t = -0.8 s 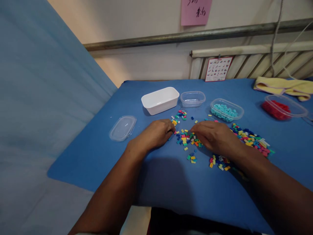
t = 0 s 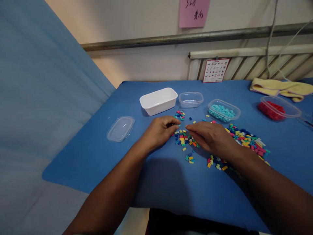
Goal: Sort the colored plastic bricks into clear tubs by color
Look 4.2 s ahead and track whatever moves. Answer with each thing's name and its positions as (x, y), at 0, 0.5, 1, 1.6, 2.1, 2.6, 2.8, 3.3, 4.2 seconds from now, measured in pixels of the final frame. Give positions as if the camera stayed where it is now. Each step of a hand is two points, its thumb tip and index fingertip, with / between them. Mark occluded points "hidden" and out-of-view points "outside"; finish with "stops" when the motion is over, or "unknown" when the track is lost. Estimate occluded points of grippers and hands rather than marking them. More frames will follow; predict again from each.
left hand: (178, 127)/(181, 125) (191, 129)/(190, 125) (191, 130)/(193, 126) (192, 137)/(197, 126) (193, 132)/(194, 126) (178, 115)/(178, 113) (174, 113)/(174, 111) (166, 115)/(169, 114) (169, 124)/(171, 123)
right hand: (192, 134)/(185, 130) (190, 132)/(185, 129) (190, 132)/(185, 131) (188, 137)/(184, 135) (191, 132)/(185, 130) (229, 105)/(224, 100) (227, 104)/(221, 101) (227, 106)/(220, 103) (191, 140)/(187, 143)

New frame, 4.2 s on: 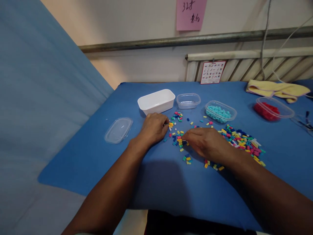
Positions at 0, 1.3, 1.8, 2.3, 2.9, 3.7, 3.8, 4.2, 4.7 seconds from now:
left hand: (167, 125)/(169, 124) (189, 131)/(191, 125) (166, 117)/(169, 115) (172, 122)/(172, 122) (166, 124)/(170, 123) (170, 128)/(172, 126) (169, 129)/(171, 128) (172, 125)/(175, 125) (184, 132)/(187, 132)
right hand: (189, 141)/(185, 144) (190, 128)/(188, 124) (228, 108)/(226, 104) (192, 134)/(189, 133) (189, 142)/(185, 143) (188, 142)/(184, 142) (188, 142)/(184, 142) (188, 141)/(184, 142) (187, 135)/(185, 135)

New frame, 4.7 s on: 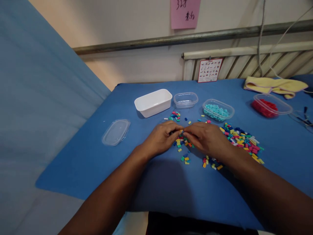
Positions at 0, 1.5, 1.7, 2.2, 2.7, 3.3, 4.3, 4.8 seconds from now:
left hand: (182, 132)/(185, 132) (172, 125)/(174, 124) (170, 122)/(170, 121) (162, 118)/(164, 117) (166, 131)/(169, 130) (162, 127)/(164, 128) (170, 121)/(170, 118) (166, 123)/(168, 122)
right hand: (185, 135)/(183, 135) (192, 129)/(187, 128) (192, 128)/(187, 127) (192, 129)/(188, 128) (190, 131)/(187, 130) (187, 135)/(184, 136) (170, 171)/(174, 174) (166, 168)/(169, 170)

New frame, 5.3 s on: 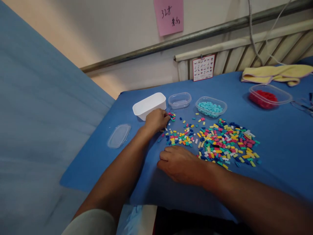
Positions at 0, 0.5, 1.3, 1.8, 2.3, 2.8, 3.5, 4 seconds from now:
left hand: (168, 117)/(167, 120) (169, 118)/(168, 120) (171, 120)/(170, 121) (168, 123)/(170, 124) (169, 118)/(173, 116) (197, 101)/(202, 99) (170, 114)/(174, 114) (170, 116)/(172, 116)

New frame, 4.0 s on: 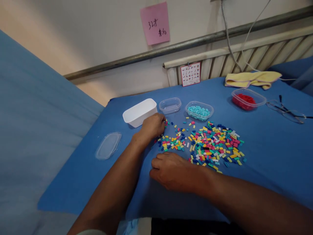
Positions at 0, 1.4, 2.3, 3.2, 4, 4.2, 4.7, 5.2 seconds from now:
pile of mixed colored plastic bricks: (208, 143) (208, 143) (209, 142) (204, 140) (207, 144) (201, 143) (197, 141) (198, 140)
left hand: (163, 122)/(165, 121) (164, 135)/(160, 124) (200, 126)/(201, 120) (178, 141)/(183, 129) (193, 156)/(196, 138) (174, 134)/(177, 125) (167, 132)/(172, 129) (164, 130)/(169, 125)
right hand: (157, 176)/(158, 178) (157, 179)/(158, 180) (156, 179)/(157, 182) (155, 185)/(159, 187) (145, 202)/(155, 194) (147, 193)/(159, 189) (156, 171)/(161, 170) (164, 160)/(167, 137)

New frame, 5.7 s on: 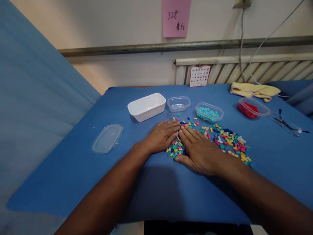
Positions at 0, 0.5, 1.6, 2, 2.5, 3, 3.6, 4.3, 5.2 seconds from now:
pile of mixed colored plastic bricks: (210, 140) (202, 143) (196, 142) (196, 143) (191, 143) (193, 141) (196, 142) (189, 142) (195, 141)
left hand: (177, 134)/(182, 127) (177, 129)/(179, 123) (177, 129)/(179, 123) (176, 128)/(178, 122) (176, 126)/(177, 119) (170, 119)/(172, 116) (172, 121)/(174, 116) (170, 119)/(173, 115) (184, 136)/(185, 126)
right hand: (174, 160)/(178, 133) (223, 141)/(223, 124) (213, 142)/(208, 126) (213, 144)/(208, 126) (196, 147)/(195, 126) (166, 149)/(167, 126) (229, 172)/(224, 144) (180, 149)/(179, 128) (215, 123)/(214, 116)

